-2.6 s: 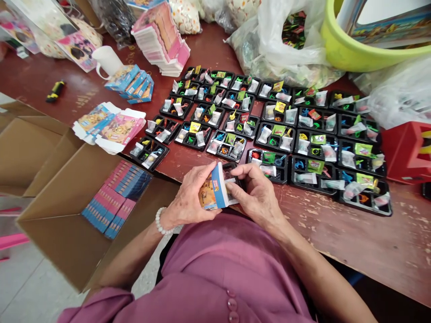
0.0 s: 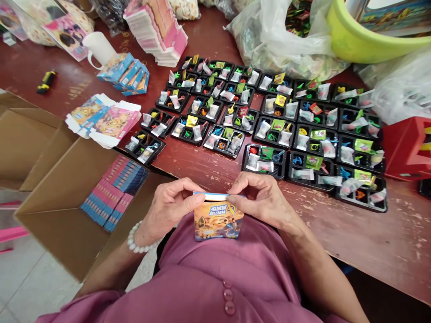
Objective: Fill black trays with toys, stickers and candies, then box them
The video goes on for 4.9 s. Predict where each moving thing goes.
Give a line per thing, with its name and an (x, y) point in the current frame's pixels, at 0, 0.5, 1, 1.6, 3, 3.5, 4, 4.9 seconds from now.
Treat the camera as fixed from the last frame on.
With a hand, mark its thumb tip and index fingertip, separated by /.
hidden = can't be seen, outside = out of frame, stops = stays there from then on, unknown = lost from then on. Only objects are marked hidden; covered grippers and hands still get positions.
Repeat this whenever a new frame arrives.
blue cartoon-printed toy box: (218, 217) (218, 217) (234, 189) (232, 185) (240, 210) (249, 205) (249, 211) (260, 190)
left hand: (204, 195)/(204, 199) (204, 209)/(213, 200) (218, 194)/(227, 187) (225, 188)/(227, 180) (240, 202)/(239, 193) (239, 200)/(242, 190) (243, 213)/(246, 205) (241, 188)/(263, 186)
right hand: (226, 196)/(232, 199) (235, 207)/(230, 200) (249, 196)/(246, 190) (253, 191)/(248, 193) (244, 194)/(238, 197) (247, 206)/(246, 188) (247, 219)/(247, 212) unknown

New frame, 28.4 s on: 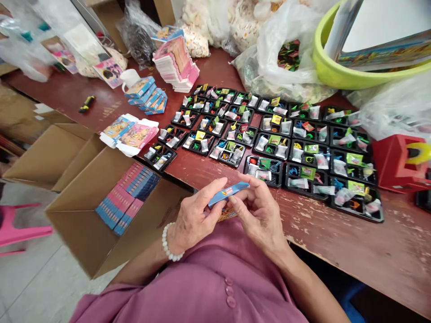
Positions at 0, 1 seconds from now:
blue cartoon-printed toy box: (228, 197) (204, 211)
left hand: (220, 199)/(227, 179) (169, 216)/(179, 198)
right hand: (231, 196)/(236, 175) (220, 209)/(220, 207)

